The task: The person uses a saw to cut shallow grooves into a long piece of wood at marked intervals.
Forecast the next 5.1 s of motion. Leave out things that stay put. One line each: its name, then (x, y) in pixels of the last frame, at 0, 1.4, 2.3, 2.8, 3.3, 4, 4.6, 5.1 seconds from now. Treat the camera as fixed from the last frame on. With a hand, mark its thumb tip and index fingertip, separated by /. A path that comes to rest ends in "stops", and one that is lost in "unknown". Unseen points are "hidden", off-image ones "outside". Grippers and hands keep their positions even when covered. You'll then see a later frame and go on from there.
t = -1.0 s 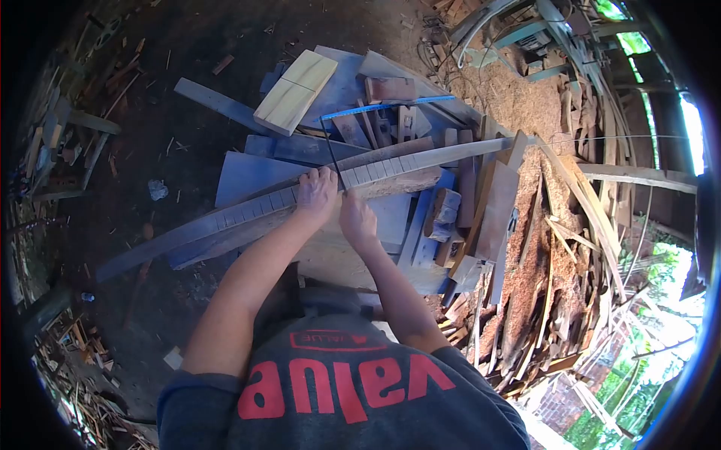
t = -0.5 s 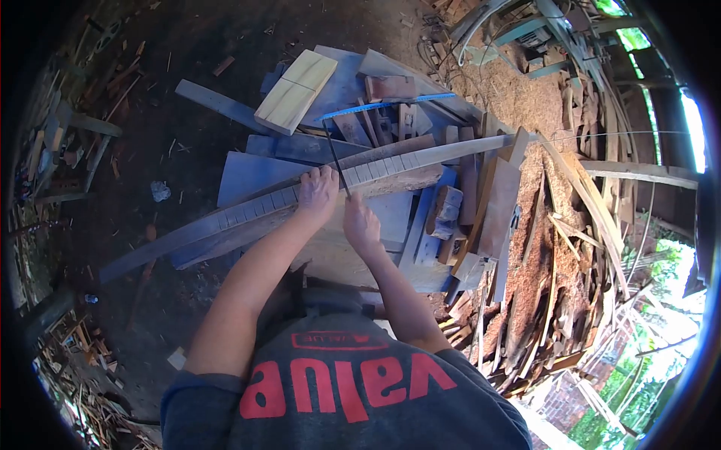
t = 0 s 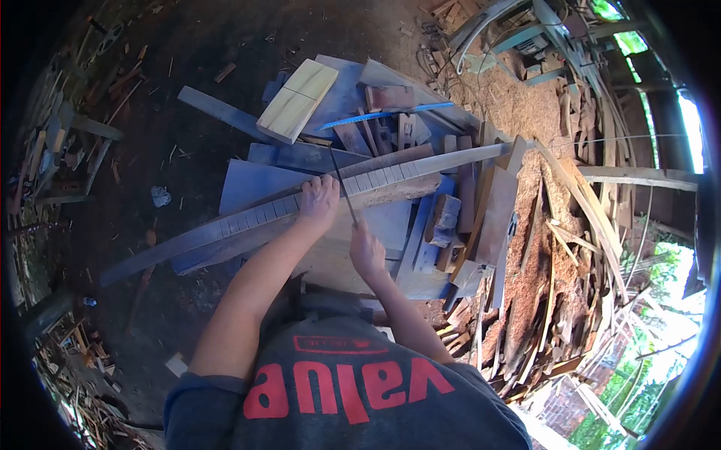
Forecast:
thin dark hand saw: (344, 188) (342, 181) (336, 165) (334, 163) (337, 169) (335, 163) (344, 190) (342, 181)
right hand: (354, 229)/(357, 228) (354, 226)/(359, 226) (348, 212)/(353, 212) (345, 206)/(349, 205) (348, 213)/(353, 211) (346, 205)/(350, 205) (354, 231)/(359, 231) (354, 225)/(358, 225)

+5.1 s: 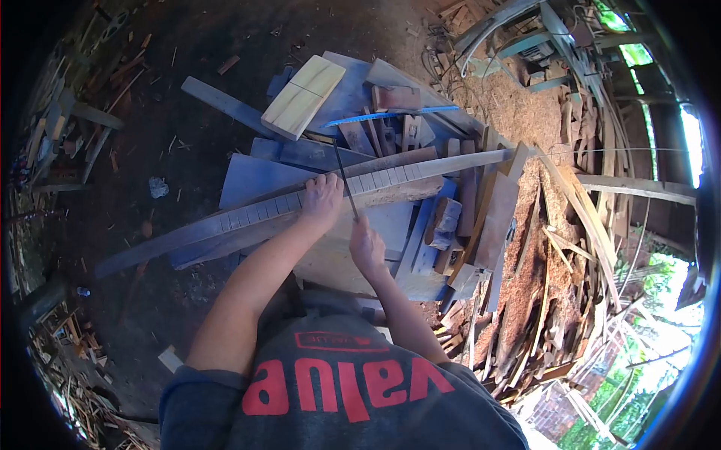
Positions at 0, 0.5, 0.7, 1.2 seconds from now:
thin dark hand saw: (346, 180) (339, 163) (345, 184) (348, 191)
right hand: (356, 225)/(360, 225) (349, 209)/(354, 209) (354, 226)/(358, 227) (356, 232)/(360, 232)

